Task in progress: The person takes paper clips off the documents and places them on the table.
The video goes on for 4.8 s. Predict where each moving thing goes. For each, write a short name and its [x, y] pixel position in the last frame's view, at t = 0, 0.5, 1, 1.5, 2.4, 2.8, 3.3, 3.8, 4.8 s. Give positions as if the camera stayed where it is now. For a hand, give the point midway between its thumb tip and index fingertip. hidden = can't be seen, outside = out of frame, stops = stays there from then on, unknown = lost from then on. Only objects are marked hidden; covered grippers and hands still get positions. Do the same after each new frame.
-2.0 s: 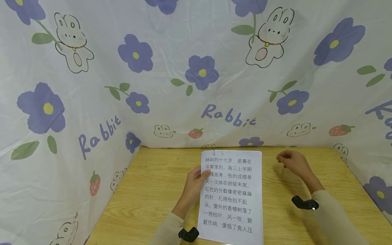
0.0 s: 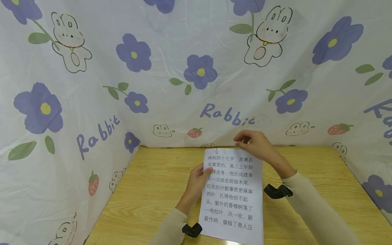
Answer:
yellow paper clip: [225, 151] [226, 151] [226, 150] [227, 149] [230, 146] [230, 143] [232, 140] [237, 139] [247, 134]
right hand: [229, 142] [218, 149] [217, 151] [220, 150] [223, 144] [225, 142] [227, 140] [231, 139] [241, 134]

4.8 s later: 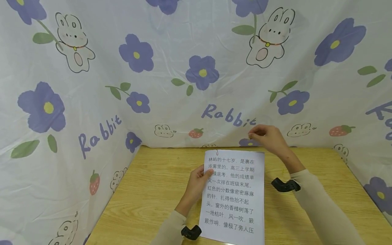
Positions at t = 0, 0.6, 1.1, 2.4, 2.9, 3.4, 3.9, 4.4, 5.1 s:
yellow paper clip: [249, 135] [255, 135] [260, 136] [275, 137] [281, 139] [285, 142] [287, 145] [289, 148] [292, 160]
right hand: [243, 134] [249, 135] [253, 135] [269, 134] [274, 136] [278, 138] [279, 141] [282, 144] [285, 156]

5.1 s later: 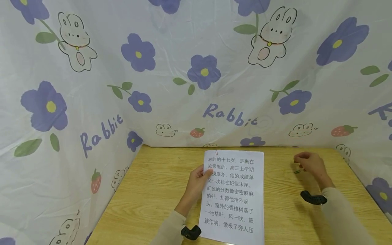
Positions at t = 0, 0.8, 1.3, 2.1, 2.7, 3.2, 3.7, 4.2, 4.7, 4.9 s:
right hand: [286, 156] [285, 163] [286, 163] [277, 151] [260, 143] [249, 138] [238, 138] [229, 140] [221, 141] [218, 142]

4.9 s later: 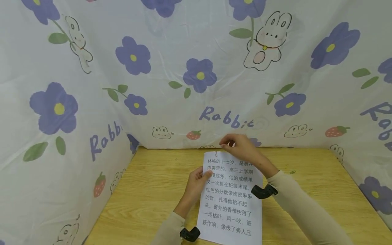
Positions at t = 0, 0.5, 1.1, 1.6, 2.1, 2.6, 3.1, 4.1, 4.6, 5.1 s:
red paper clip: [216, 154] [216, 152] [217, 155] [217, 155] [218, 154] [220, 151] [223, 147] [236, 138] [245, 137] [252, 136]
right hand: [215, 145] [209, 151] [209, 155] [209, 157] [212, 155] [215, 151] [216, 146] [231, 138] [239, 136] [246, 136]

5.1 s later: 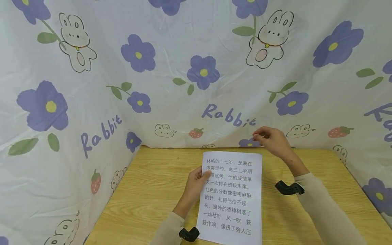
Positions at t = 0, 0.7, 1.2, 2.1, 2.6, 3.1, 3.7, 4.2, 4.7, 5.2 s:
red paper clip: [254, 136] [265, 138] [273, 139] [286, 144] [292, 149] [297, 155] [297, 163] [297, 165] stops
right hand: [247, 135] [259, 135] [266, 137] [278, 141] [285, 145] [289, 150] [291, 157] [292, 161] stops

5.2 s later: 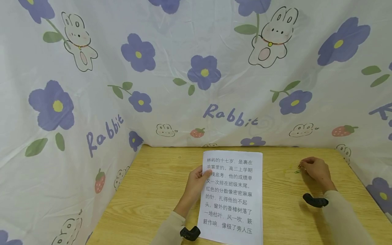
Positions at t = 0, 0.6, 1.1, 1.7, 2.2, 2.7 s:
stack of printed white documents: [231, 196] [234, 193] [235, 187] [237, 184] stops
left hand: [207, 167] [210, 164] [210, 160] [210, 164] [207, 168] [207, 169]
right hand: [295, 161] [267, 157] [250, 172] [249, 168] stops

